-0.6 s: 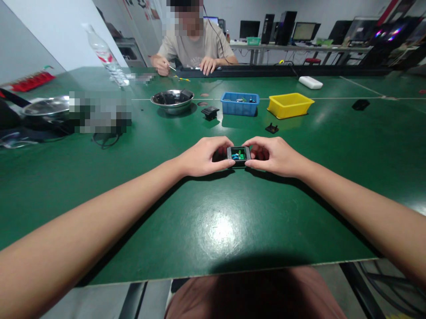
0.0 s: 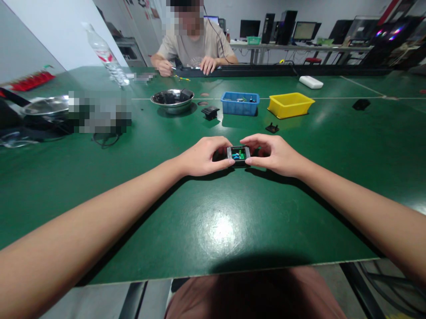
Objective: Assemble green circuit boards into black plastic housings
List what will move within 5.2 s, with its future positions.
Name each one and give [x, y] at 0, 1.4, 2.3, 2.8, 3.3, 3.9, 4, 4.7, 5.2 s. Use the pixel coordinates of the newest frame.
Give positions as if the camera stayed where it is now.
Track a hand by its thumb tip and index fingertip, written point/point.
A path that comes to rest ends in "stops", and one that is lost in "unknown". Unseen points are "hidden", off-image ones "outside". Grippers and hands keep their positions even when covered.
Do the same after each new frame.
black plastic housing with green circuit board: [238, 157] [238, 157] [240, 151] [241, 153] [240, 152] [242, 151] [242, 150] [226, 139] [225, 140]
black rectangular plastic frame: [238, 153] [238, 155] [240, 151] [241, 148] [240, 147] [242, 150] [242, 149] [227, 137] [226, 138]
left hand: [237, 164]/[230, 156] [236, 163]/[231, 159] [235, 162]/[237, 144] [236, 157]/[232, 151] [237, 157]/[229, 155] [238, 159]/[241, 146] [237, 159]/[239, 147] [226, 147]/[224, 134] [224, 148]/[222, 134]
right hand: [244, 164]/[239, 146] [245, 165]/[238, 151] [245, 165]/[242, 146] [245, 158]/[241, 143] [245, 155]/[241, 147] [243, 150]/[245, 153] [243, 150]/[244, 148] [274, 130]/[275, 119] [269, 137]/[266, 129]

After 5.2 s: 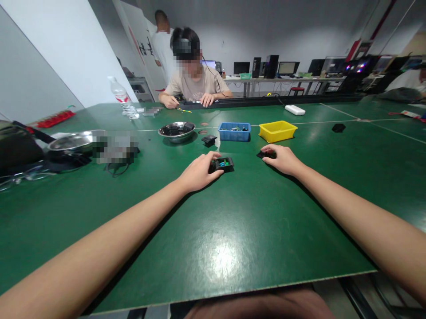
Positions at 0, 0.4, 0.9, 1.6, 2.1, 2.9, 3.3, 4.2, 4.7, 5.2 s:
black plastic cover with prongs: [264, 154] [258, 158] [257, 162] [251, 170] [252, 175] [243, 188] [235, 181] [243, 175] stops
left hand: [222, 172]/[221, 159] [222, 172]/[221, 160] [222, 171]/[222, 160] [221, 169]/[221, 157] [231, 180]/[233, 175] [241, 201]/[236, 182] [238, 189]/[232, 179] [226, 171]/[222, 157] [221, 166]/[219, 160] [222, 170]/[219, 161]
right hand: [263, 159]/[259, 152] [258, 162]/[255, 157] [258, 155]/[259, 161] [251, 163]/[253, 169] [248, 168]/[250, 172] [236, 180]/[240, 177] [236, 179]/[236, 177] [243, 179]/[241, 175] stops

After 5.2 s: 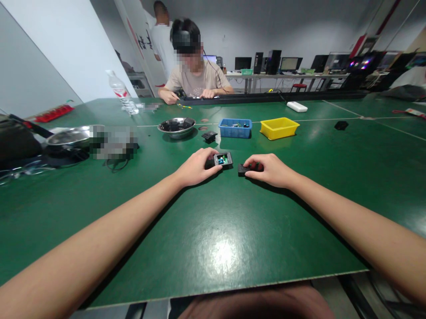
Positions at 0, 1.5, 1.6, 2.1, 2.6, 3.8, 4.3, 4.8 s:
black plastic housing with green circuit board: [223, 161] [233, 172] [233, 173] [234, 174] [234, 174] [231, 170] [226, 168] [229, 171]
black rectangular plastic frame: [223, 159] [232, 176] [233, 177] [234, 178] [234, 178] [231, 174] [227, 165] [229, 169]
left hand: [222, 167]/[219, 158] [229, 177]/[231, 170] [230, 179]/[231, 172] [229, 180]/[231, 175] [229, 180]/[231, 173] [229, 174]/[229, 165] [224, 167]/[222, 163] [225, 168]/[222, 169]

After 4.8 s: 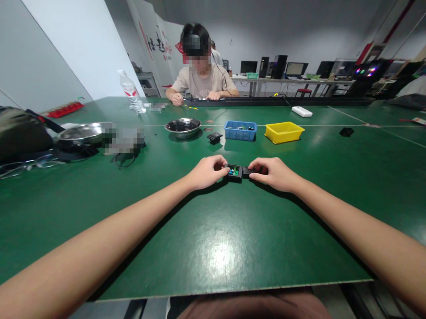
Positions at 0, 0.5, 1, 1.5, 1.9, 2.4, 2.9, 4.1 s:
black plastic housing with green circuit board: [234, 173] [234, 174] [233, 171] [213, 146] stops
left hand: [229, 170]/[226, 170] [232, 180]/[233, 176] [230, 176]/[229, 172] [211, 145]/[211, 146] stops

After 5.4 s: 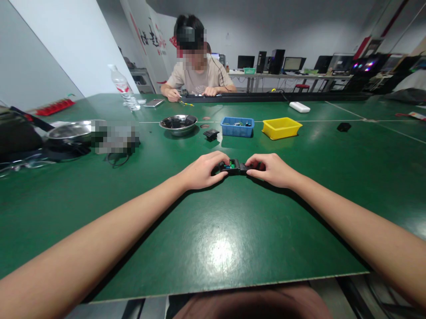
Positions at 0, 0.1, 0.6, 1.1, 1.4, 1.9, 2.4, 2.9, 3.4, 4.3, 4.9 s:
black plastic housing with green circuit board: [230, 167] [230, 167] [230, 167] [231, 168] [232, 170] [232, 168] [232, 168] [233, 168] [232, 170] [233, 176] [235, 176]
black rectangular plastic frame: [231, 164] [231, 164] [231, 164] [232, 165] [232, 167] [233, 165] [233, 166] [233, 167] [232, 168] [231, 174] [233, 174]
left hand: [228, 175]/[229, 168] [227, 175]/[230, 167] [228, 174]/[229, 171] [228, 175]/[229, 168] [228, 177]/[229, 169] [230, 175]/[230, 171] [230, 176]/[229, 172] [230, 176]/[229, 172] [231, 179]/[227, 167] [237, 184]/[231, 174] [234, 176]/[233, 168]

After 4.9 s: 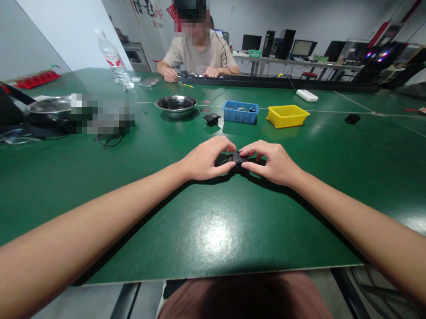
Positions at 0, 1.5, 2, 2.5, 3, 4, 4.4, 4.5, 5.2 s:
black plastic housing with green circuit board: [235, 164] [235, 164] [234, 164] [235, 165] [234, 165] [242, 152] [241, 155] stops
black rectangular plastic frame: [234, 161] [233, 162] [233, 162] [235, 163] [233, 162] [242, 151] [241, 155] stops
black plastic cover with prongs: [239, 159] [237, 159] [237, 160] [238, 160] [236, 159] [242, 149] stops
right hand: [242, 165]/[239, 159] [244, 165]/[241, 166] [244, 166]/[241, 165] [244, 165]/[241, 166] [244, 165]/[242, 165] [242, 159]/[241, 145] [242, 161]/[240, 150] stops

